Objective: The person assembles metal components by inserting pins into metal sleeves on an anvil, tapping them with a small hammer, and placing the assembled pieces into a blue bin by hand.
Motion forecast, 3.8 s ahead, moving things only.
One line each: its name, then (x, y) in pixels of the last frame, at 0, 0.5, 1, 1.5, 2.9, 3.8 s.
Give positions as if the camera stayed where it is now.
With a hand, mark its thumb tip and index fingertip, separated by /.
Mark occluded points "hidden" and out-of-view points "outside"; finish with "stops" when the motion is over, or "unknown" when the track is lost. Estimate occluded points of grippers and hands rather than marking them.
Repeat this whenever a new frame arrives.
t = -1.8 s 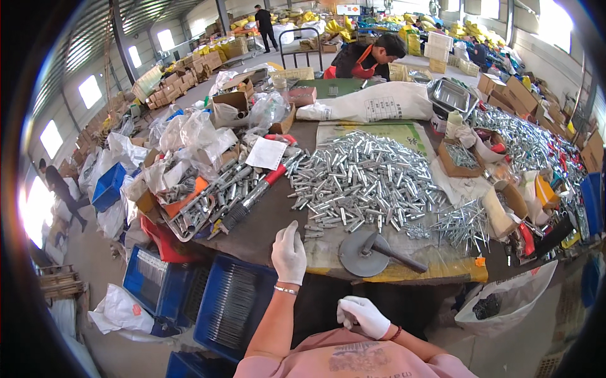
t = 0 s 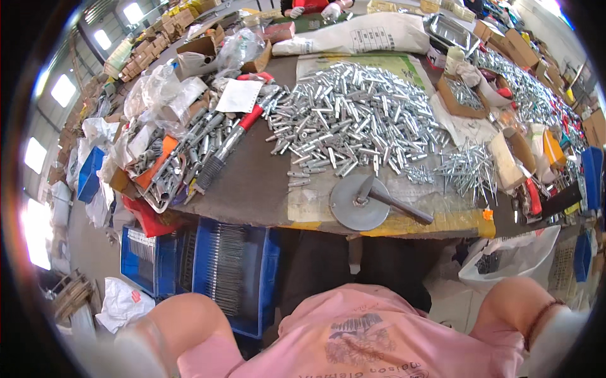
left hand: (69, 243)/(64, 276) (91, 198)/(76, 231) (297, 89)/(257, 97) (321, 80)/(290, 87) (215, 191)/(246, 164) (280, 190)/(270, 172)

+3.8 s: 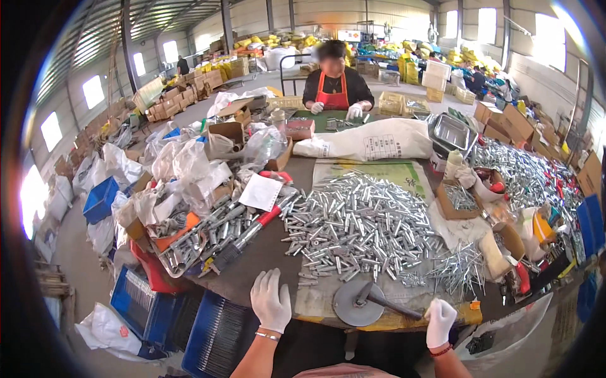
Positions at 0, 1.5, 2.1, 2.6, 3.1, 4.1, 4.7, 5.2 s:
silver metal sleeve: (308, 283) (310, 282) (309, 280) (307, 285) (353, 306) (349, 303) hidden hidden
left hand: (284, 287)/(277, 272) (304, 287)/(302, 281) (300, 286)/(300, 282) (302, 288)/(301, 284) (343, 312)/(342, 308) (335, 303)/(342, 295) (337, 287)/(339, 278) (319, 271)/(327, 274)
right hand: (430, 303)/(427, 316) (427, 304)/(424, 315) (438, 281)/(446, 269) (438, 275)/(436, 268) (435, 276)/(432, 273) (438, 267)/(437, 265) (442, 291)/(444, 283) (426, 278)/(427, 272)

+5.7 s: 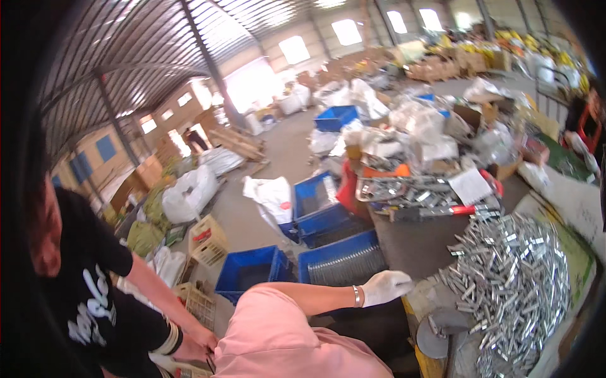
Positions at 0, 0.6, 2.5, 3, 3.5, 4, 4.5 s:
thin metal rod: hidden outside (440, 339) (440, 339) (440, 338) hidden hidden
left hand: (411, 287)/(408, 286) (427, 280)/(432, 278) (425, 322)/(429, 319) stops
right hand: outside outside (470, 365)/(471, 363) (480, 358)/(479, 359) (454, 346)/(457, 342) (436, 333)/(437, 329) (432, 335)/(438, 327)

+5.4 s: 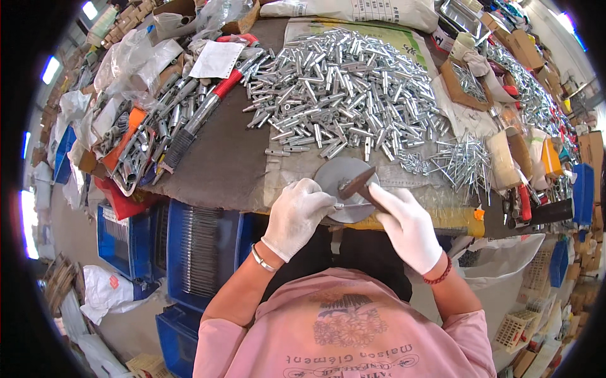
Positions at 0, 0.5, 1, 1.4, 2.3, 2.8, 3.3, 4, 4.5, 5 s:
silver metal sleeve: (335, 206) (333, 205) (318, 210) (247, 224) hidden hidden hidden hidden hidden hidden
thin metal rod: (358, 205) (348, 224) (328, 236) (271, 252) hidden hidden hidden hidden hidden hidden
silver metal sleeve: (276, 152) (276, 152) (276, 152) (276, 152) (276, 152) (276, 152) (275, 158) (273, 165) (322, 200) (321, 206)
thin metal rod: hidden hidden hidden hidden hidden hidden hidden hidden (442, 175) (345, 208)
left hand: (328, 209)/(329, 204) (322, 211)/(326, 201) (320, 228)/(305, 200) (254, 240)/(243, 220) (198, 203)/(193, 205) (198, 199)/(194, 205) (162, 212)/(168, 208) (272, 165)/(269, 162) (323, 208)/(326, 197) (322, 210)/(321, 203)
right hand: (382, 214)/(370, 189) (358, 238)/(361, 233) (334, 257)/(331, 249) (348, 236)/(336, 208) (398, 206)/(390, 186) (398, 208)/(389, 190) (388, 211)/(379, 199) (405, 216)/(403, 211) (435, 170)/(435, 170) (363, 211)/(362, 210)

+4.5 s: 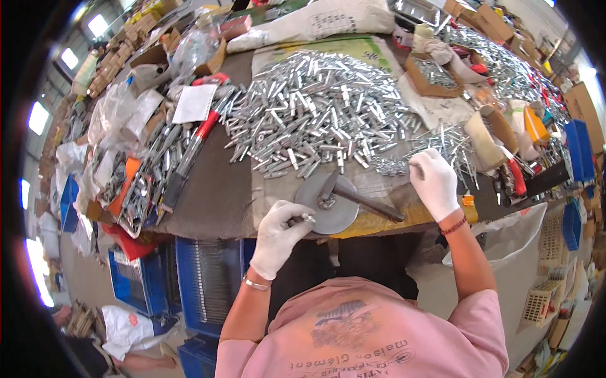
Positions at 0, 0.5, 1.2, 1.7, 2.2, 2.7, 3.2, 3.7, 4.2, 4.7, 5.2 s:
small hammer with dark handle: (358, 198) (358, 198) (358, 198) (358, 198) (358, 198) (358, 198) (358, 198) (358, 198) (356, 193) (344, 223) (349, 204)
silver metal sleeve: (304, 217) (305, 223) (315, 220) (315, 223) (316, 223) hidden hidden hidden (317, 222) stops
thin metal rod: (419, 171) (329, 221) (334, 218) (340, 219) (344, 217) hidden hidden hidden (341, 220) (347, 211) (342, 216)
right hand: (412, 169)/(412, 168) (347, 221)/(345, 221) (349, 220)/(347, 219) (377, 201)/(377, 197) (404, 174)/(406, 175) (330, 217)/(309, 205) (324, 215)/(301, 191) (327, 225)/(298, 203) (371, 204)/(363, 185) (370, 233)/(346, 218) (362, 218)/(350, 198)

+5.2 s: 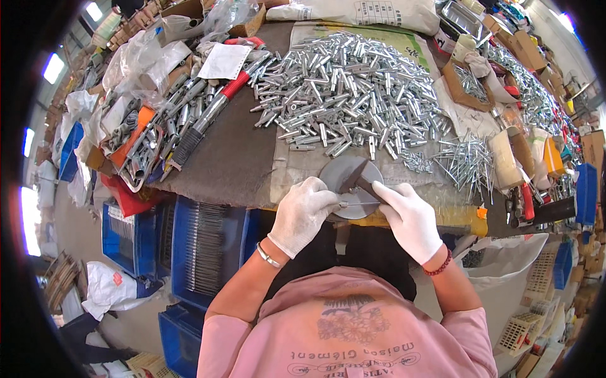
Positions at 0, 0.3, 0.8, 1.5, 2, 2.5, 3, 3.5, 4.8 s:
silver metal sleeve: (339, 204) (339, 204) (337, 204) (210, 230) hidden hidden hidden hidden hidden
thin metal rod: (364, 203) (361, 212) (345, 230) (229, 240) hidden hidden hidden hidden hidden
left hand: (332, 208)/(335, 201) (332, 209)/(336, 200) (327, 218)/(317, 187) (214, 232)/(206, 226) (205, 202)/(200, 205) (176, 185)/(174, 183) outside unknown
right hand: (384, 209)/(377, 186) (372, 220)/(378, 217) (349, 248)/(344, 241) (367, 212)/(358, 186) (371, 213)/(363, 187) (385, 337)/(376, 330) outside outside unknown

